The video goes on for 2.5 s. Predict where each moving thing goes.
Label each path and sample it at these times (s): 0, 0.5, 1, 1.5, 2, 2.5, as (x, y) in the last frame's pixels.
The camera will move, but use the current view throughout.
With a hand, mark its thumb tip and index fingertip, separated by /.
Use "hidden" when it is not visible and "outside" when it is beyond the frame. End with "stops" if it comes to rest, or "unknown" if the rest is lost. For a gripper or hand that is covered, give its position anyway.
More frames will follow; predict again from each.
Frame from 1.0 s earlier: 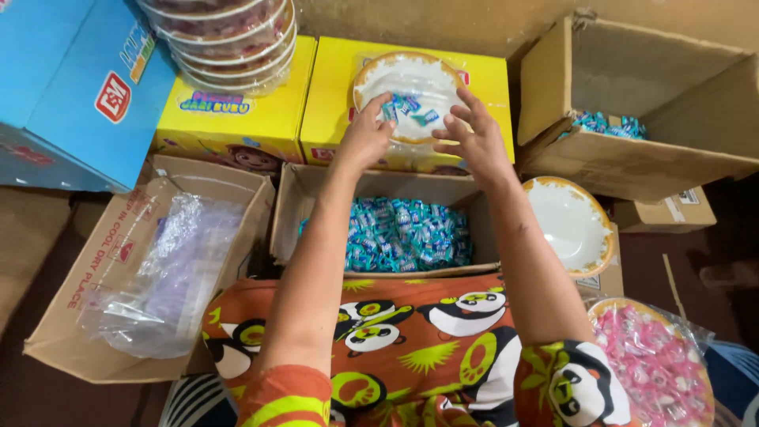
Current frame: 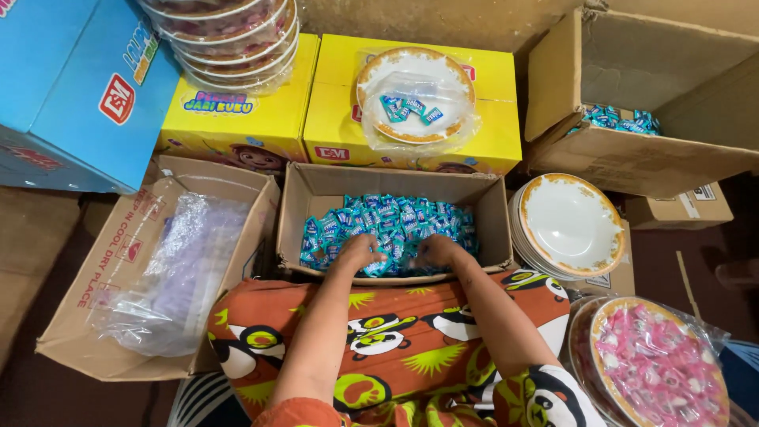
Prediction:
small bunch of teal wrapped candies: (375, 251) (370, 209) (399, 176) (403, 108) stops
small bunch of teal wrapped candies: (423, 254) (431, 221) (449, 166) (429, 114) stops
left hand: (386, 259)/(378, 253) (366, 214)/(369, 203) (395, 173)/(399, 157) (379, 213)/(379, 201) (387, 274)/(385, 263) (374, 218)/(378, 219)
right hand: (414, 262)/(417, 260) (459, 189)/(425, 193) (447, 164)/(436, 148) (429, 218)/(422, 213) (424, 267)/(409, 256) (428, 199)/(415, 215)

